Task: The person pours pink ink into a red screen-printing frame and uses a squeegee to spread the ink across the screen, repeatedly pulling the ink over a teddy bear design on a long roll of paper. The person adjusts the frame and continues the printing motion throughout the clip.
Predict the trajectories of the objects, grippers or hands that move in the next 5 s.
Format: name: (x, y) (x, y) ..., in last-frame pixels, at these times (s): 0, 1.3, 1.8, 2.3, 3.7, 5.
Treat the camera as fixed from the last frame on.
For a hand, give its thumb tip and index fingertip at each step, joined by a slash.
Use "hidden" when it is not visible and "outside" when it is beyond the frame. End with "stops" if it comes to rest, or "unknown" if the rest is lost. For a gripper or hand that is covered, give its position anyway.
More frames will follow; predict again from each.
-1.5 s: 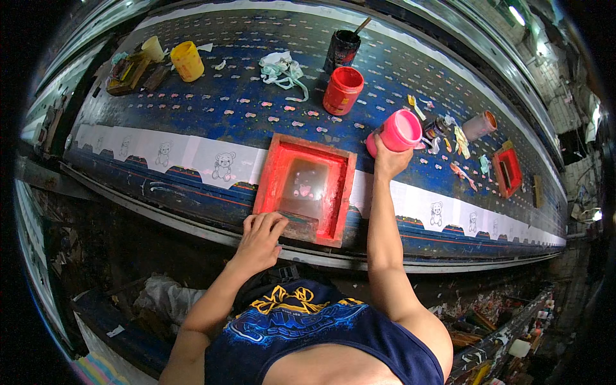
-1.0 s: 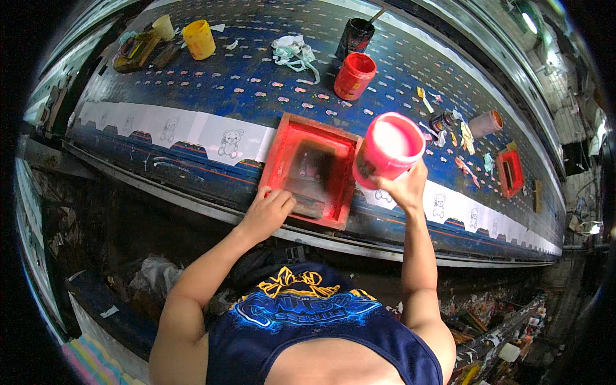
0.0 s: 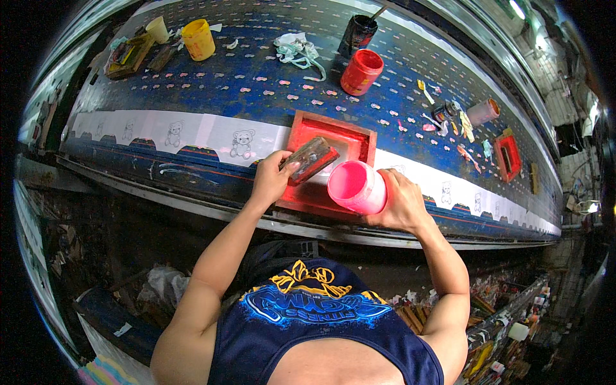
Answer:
pink ink jar: (358, 188) (350, 189) (370, 198) (354, 194) (364, 196) (386, 194)
right hand: (368, 216)/(379, 173) (369, 210)/(374, 171) (386, 222)/(393, 184) (373, 216)/(379, 180) (377, 223)/(387, 184) (377, 222)/(400, 186)

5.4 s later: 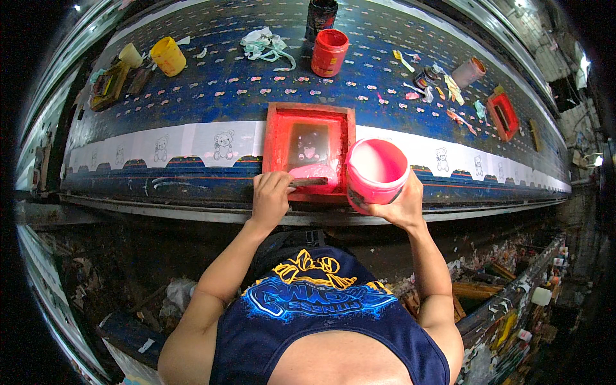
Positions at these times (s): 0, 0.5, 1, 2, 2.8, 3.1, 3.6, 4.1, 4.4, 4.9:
pink ink jar: (376, 174) (376, 165) (363, 152) (370, 136) (373, 135) (373, 137) (370, 134) (382, 144) (388, 155) (394, 152)
left hand: (289, 189)/(292, 178) (286, 202)/(297, 188) (372, 156)/(348, 110) (389, 175)/(366, 144) (394, 205)/(391, 152) (387, 185)/(365, 142) (382, 182)/(369, 129) (358, 159)/(344, 111) (378, 179)/(373, 110) (387, 210)/(391, 121)
right hand: (362, 201)/(384, 155) (362, 192)/(381, 147) (349, 181)/(370, 140) (349, 166)/(381, 130) (355, 165)/(380, 128) (350, 165)/(381, 128) (352, 163)/(380, 125) (358, 181)/(379, 131) (366, 198)/(384, 130) (366, 195)/(386, 129)

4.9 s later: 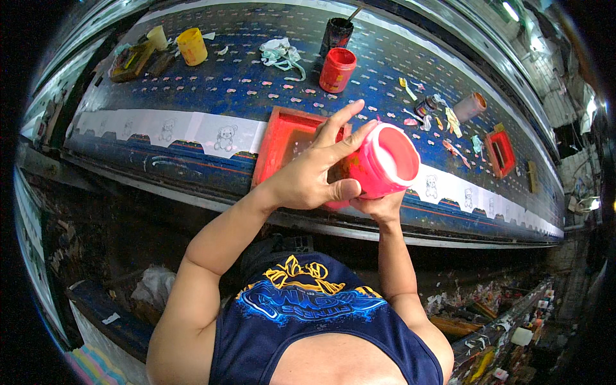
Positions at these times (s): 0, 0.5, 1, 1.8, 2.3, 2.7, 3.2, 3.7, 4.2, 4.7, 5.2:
pink ink jar: (378, 162) (384, 159) (376, 151) (383, 157) (384, 158) (392, 157) (397, 162) (397, 157) (402, 118) (392, 104) (391, 107)
left hand: (358, 202)/(376, 127) (378, 203)/(367, 160) (381, 205)/(367, 153) (359, 185)/(339, 130) (382, 197)/(365, 124) (391, 218)/(390, 143) (389, 213)/(370, 169) (392, 209)/(385, 155) (351, 173)/(348, 138) (351, 155)/(336, 118) (368, 163)/(334, 129)
right hand: (347, 198)/(375, 141) (351, 187)/(374, 142) (347, 183)/(373, 140) (360, 199)/(377, 148) (360, 196)/(377, 143) (363, 193)/(388, 139) (356, 188)/(383, 145) (361, 185)/(390, 145) (379, 128)/(403, 116) (367, 117)/(398, 104) (407, 121)/(419, 116)

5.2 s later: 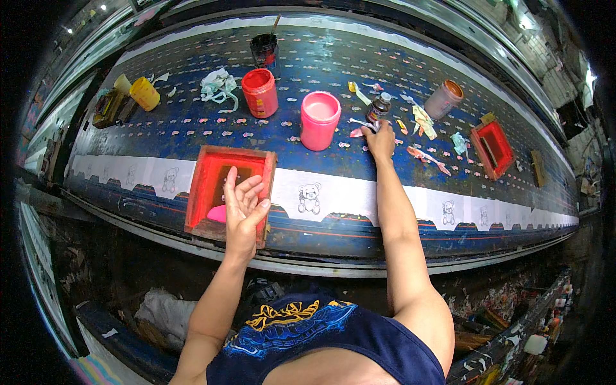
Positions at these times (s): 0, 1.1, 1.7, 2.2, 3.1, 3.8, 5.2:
red screen-printing frame: (230, 195) (230, 195) (230, 195) (230, 195) (241, 192) (167, 196) (65, 204)
small pink-stained rag: (373, 127) (287, 196) (224, 234) (208, 104) (208, 104) (208, 104) hidden
left hand: (268, 201)/(235, 167) (257, 262)/(275, 208) (174, 269)/(188, 251) (153, 236)/(160, 237) (220, 199)/(208, 179) (155, 220)/(145, 204) (66, 229)/(61, 225)
right hand: (364, 130)/(379, 121) (281, 196)/(266, 192) (169, 239)/(181, 239) (192, 143)/(197, 119) (285, 220)/(292, 213) (216, 211)/(217, 202) (80, 192)/(82, 188)

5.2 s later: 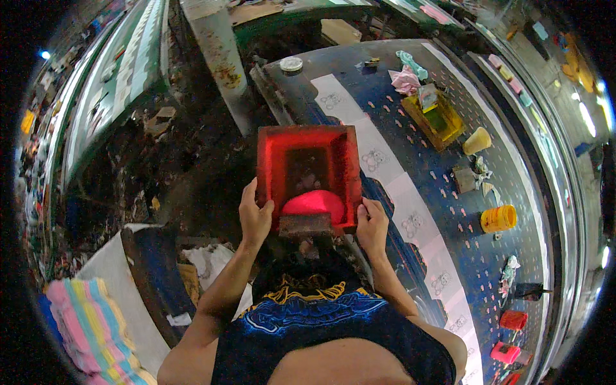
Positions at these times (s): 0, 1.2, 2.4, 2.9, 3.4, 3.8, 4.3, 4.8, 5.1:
red screen-printing frame: (308, 179) (339, 118) (337, 121) (340, 123) stops
wooden squeegee: (305, 225) (305, 225) (305, 225) (310, 121) (318, 123) (331, 114) (351, 96) (322, 121) (328, 123)
left hand: (266, 200)/(254, 177) (313, 102)/(324, 90) (311, 108)/(320, 97) (312, 108)/(321, 96) stops
right hand: (361, 206)/(363, 199) (340, 159)/(347, 158) (338, 160)/(345, 161) (308, 132)/(315, 128) (323, 136)/(326, 126) (339, 129)/(340, 119) (363, 114)/(363, 106) (323, 135)/(325, 124) (332, 137)/(335, 129)

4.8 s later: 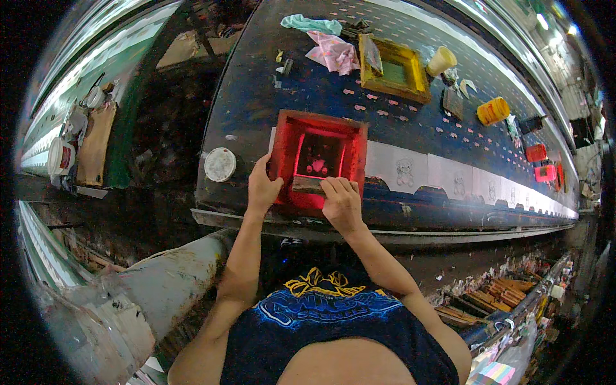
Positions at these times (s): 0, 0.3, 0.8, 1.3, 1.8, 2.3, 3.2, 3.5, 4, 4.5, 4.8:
red screen-printing frame: (318, 162) (329, 161) (400, 175) (399, 174) (394, 175) (395, 175) (396, 175) (408, 175) (452, 185) (451, 186) (446, 186)
wooden squeegee: (315, 183) (326, 181) (393, 194) (391, 195) (392, 195) (393, 188) (396, 197) (402, 194) (443, 203) stops
left hand: (278, 177)/(269, 154) (287, 175)/(278, 152) (361, 188)/(347, 161) (360, 189)/(349, 162) (361, 189)/(354, 165) (361, 191)/(353, 167) (363, 186)/(354, 161) (370, 185)/(360, 158) (422, 195)/(414, 170) stops
right hand: (330, 194)/(323, 183) (343, 189)/(339, 178) (407, 203)/(406, 194) (407, 204)/(406, 193) (404, 204)/(406, 192) (408, 194)/(406, 186) (409, 205)/(406, 196) (417, 203)/(415, 193) (457, 211)/(458, 202) stops

